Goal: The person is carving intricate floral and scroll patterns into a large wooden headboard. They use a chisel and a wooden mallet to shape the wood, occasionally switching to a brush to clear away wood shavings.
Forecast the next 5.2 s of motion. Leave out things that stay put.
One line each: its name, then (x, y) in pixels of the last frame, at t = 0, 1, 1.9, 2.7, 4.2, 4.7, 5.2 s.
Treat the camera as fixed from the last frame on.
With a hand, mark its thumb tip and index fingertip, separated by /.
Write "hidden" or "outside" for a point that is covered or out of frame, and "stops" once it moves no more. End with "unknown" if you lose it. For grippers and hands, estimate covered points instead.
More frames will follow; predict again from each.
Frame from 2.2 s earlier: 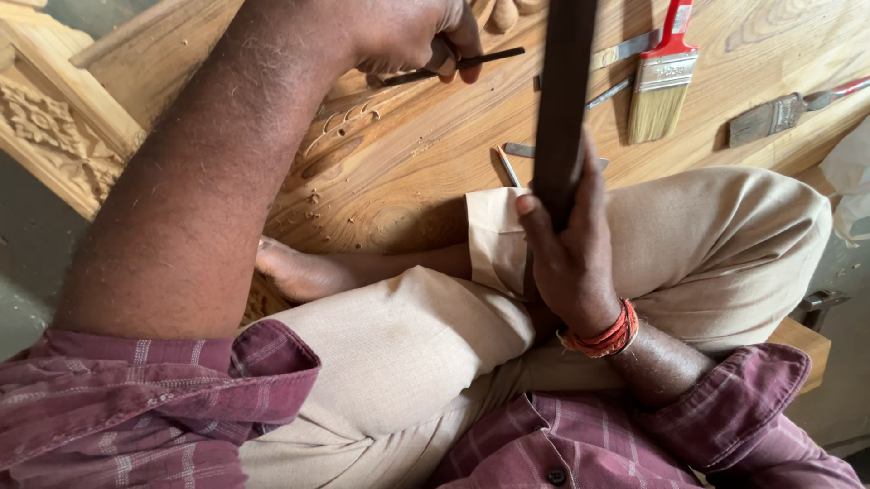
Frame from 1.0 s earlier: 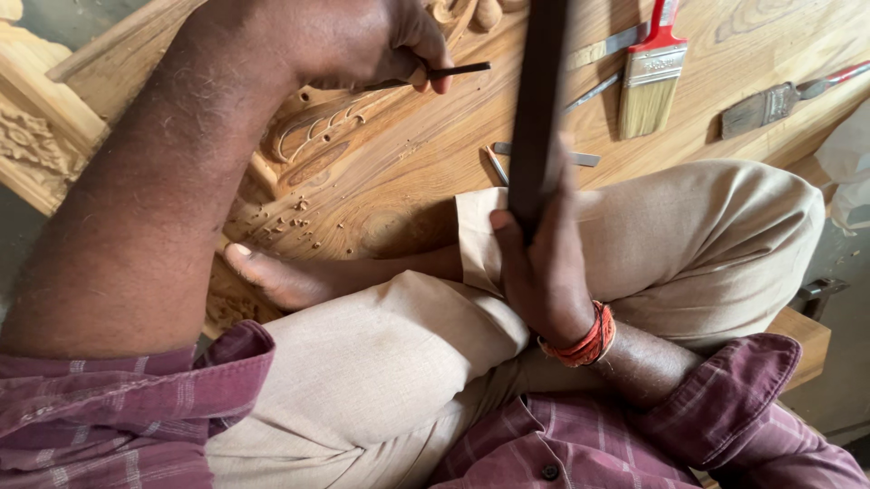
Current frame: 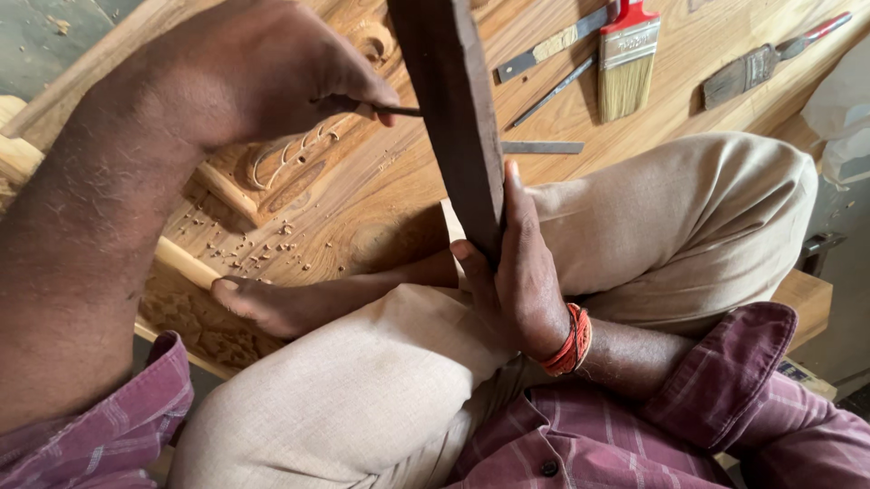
thin dark metal carving chisel: (370, 107) (228, 128) (274, 64) (271, 61) (309, 60) (298, 59) (301, 60)
long dark wooden mallet stick: (459, 129) (558, 180) (607, 127) (491, 101) hidden hidden hidden
left hand: (353, 94)/(395, 96) (215, 141)/(200, 114) (262, 63)/(236, 45) (247, 44)/(232, 34) (281, 42)/(268, 55) (282, 45)/(263, 56) (277, 50)/(260, 47)
right hand: (457, 241)/(512, 161) (524, 229)/(533, 182) (604, 220)/(594, 162) (521, 224)/(510, 100) unknown

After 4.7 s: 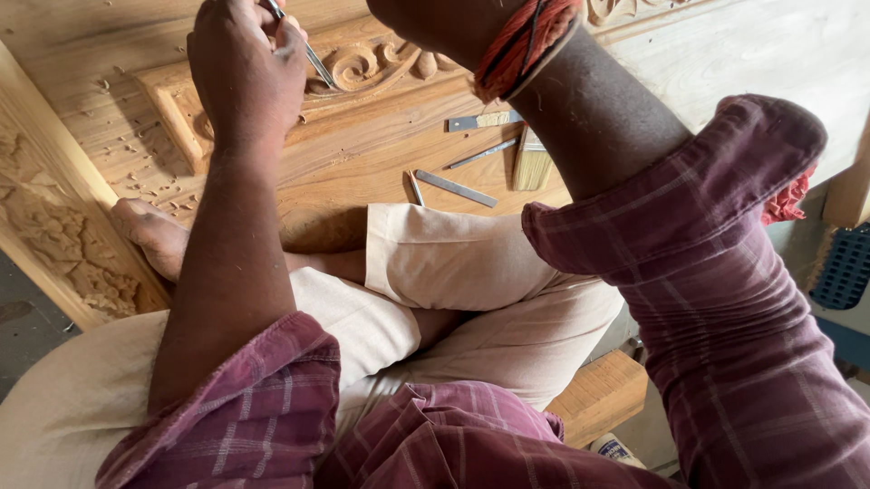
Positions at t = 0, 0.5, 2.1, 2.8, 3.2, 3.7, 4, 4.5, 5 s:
thin dark metal carving chisel: (299, 38) (300, 41) (304, 49) (298, 50) (293, 50) (279, 46) (273, 42) (245, 36) (239, 44)
long dark wooden mallet stick: hidden hidden hidden hidden hidden hidden hidden (117, 22) (142, 32)
left hand: (289, 22)/(271, 21) (282, 24)/(270, 15) (279, 36)/(267, 27) (276, 39)/(261, 24) (279, 37)/(257, 26) (278, 37)/(256, 33) (280, 39)/(258, 39) (281, 34)/(255, 39) (285, 37)/(255, 50)
right hand: (412, 8)/(426, 13) (408, 9)/(419, 15) (390, 29)/(400, 30) (380, 30)/(388, 29) (373, 35)/(381, 34) (367, 38)/(375, 35) (368, 39)/(374, 37) (332, 44)/(338, 39) (321, 40)/(325, 35)

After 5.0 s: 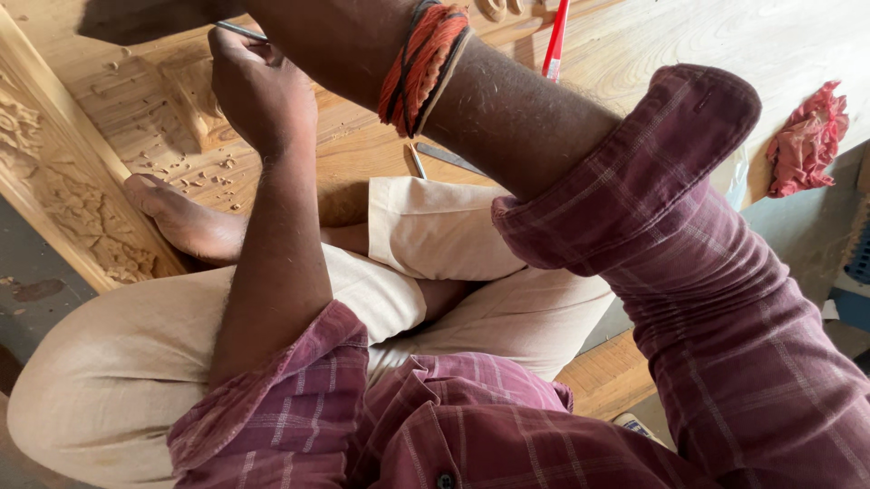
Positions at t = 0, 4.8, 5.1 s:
thin dark metal carving chisel: (249, 33) hidden (420, 70)
long dark wooden mallet stick: (156, 16) (487, 133) (496, 118)
left hand: (292, 25)/(264, 38) (459, 48)/(447, 69) (461, 54)/(449, 78)
right hand: (325, 22)/(329, 18) (458, 164)/(499, 121) (460, 167)/(502, 122)

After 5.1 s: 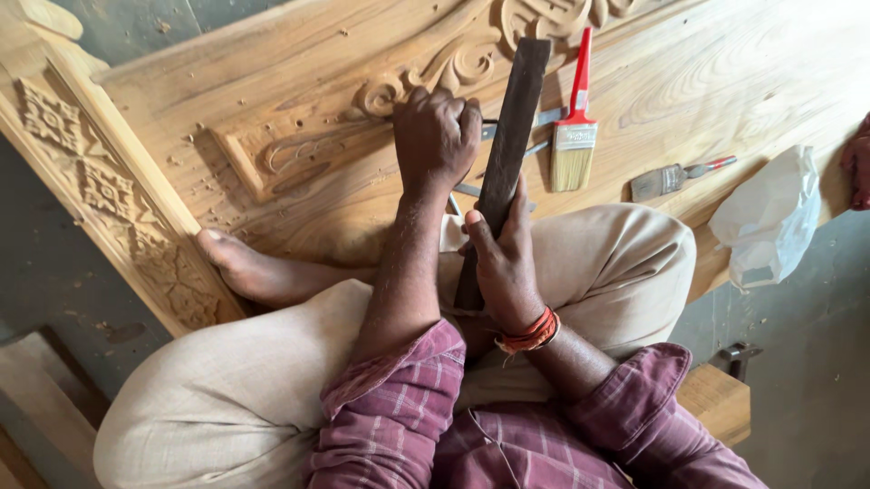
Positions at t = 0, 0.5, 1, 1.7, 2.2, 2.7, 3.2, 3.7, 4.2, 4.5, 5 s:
thin dark metal carving chisel: (432, 120) hidden hidden hidden hidden hidden (454, 134) (313, 45) (384, 131) (389, 155) (389, 155)
long dark wooden mallet stick: (506, 163) (505, 173) (503, 176) (499, 181) (499, 184) (503, 184) (673, 139) (603, 133) (697, 138) (696, 134) (771, 175)
left hand: (471, 101)/(462, 123) (474, 102)/(464, 125) (472, 105)/(461, 129) (471, 110)/(458, 134) (470, 112)/(457, 134) (467, 111)/(455, 132) (498, 135)/(482, 154) (332, 62)/(335, 56) (419, 143)/(417, 142) (479, 185)/(477, 176) (492, 166)/(486, 161)
right hand: (472, 215)/(514, 165) (473, 215)/(510, 173) (472, 216)/(511, 173) (467, 218)/(503, 177) (466, 219)/(502, 177) (466, 220)/(501, 180) (612, 174)/(635, 152) (560, 175)/(581, 142) (661, 157)/(671, 131) (674, 151)/(678, 134) (743, 177)/(741, 177)

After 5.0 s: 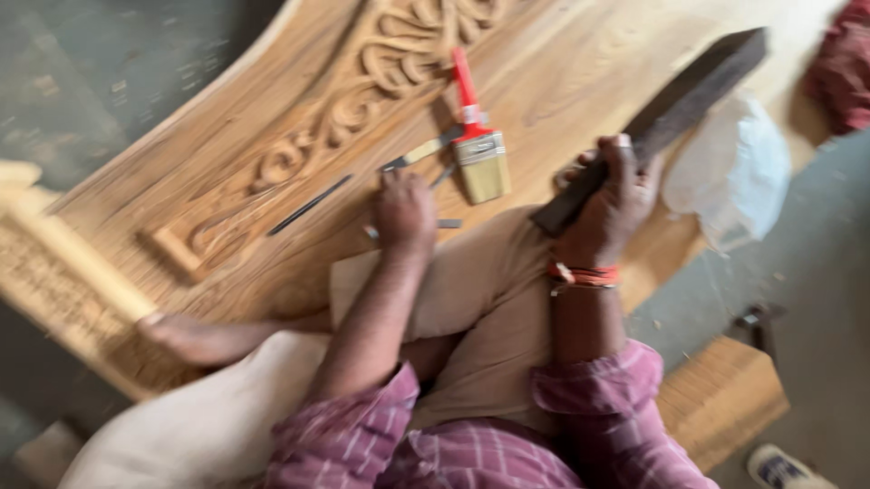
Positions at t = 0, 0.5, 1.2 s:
left hand: (419, 185)/(412, 182) (398, 196)/(388, 184) (388, 202)/(383, 191)
right hand: (622, 140)/(627, 139) (612, 141)/(617, 145) (604, 141)/(614, 133)

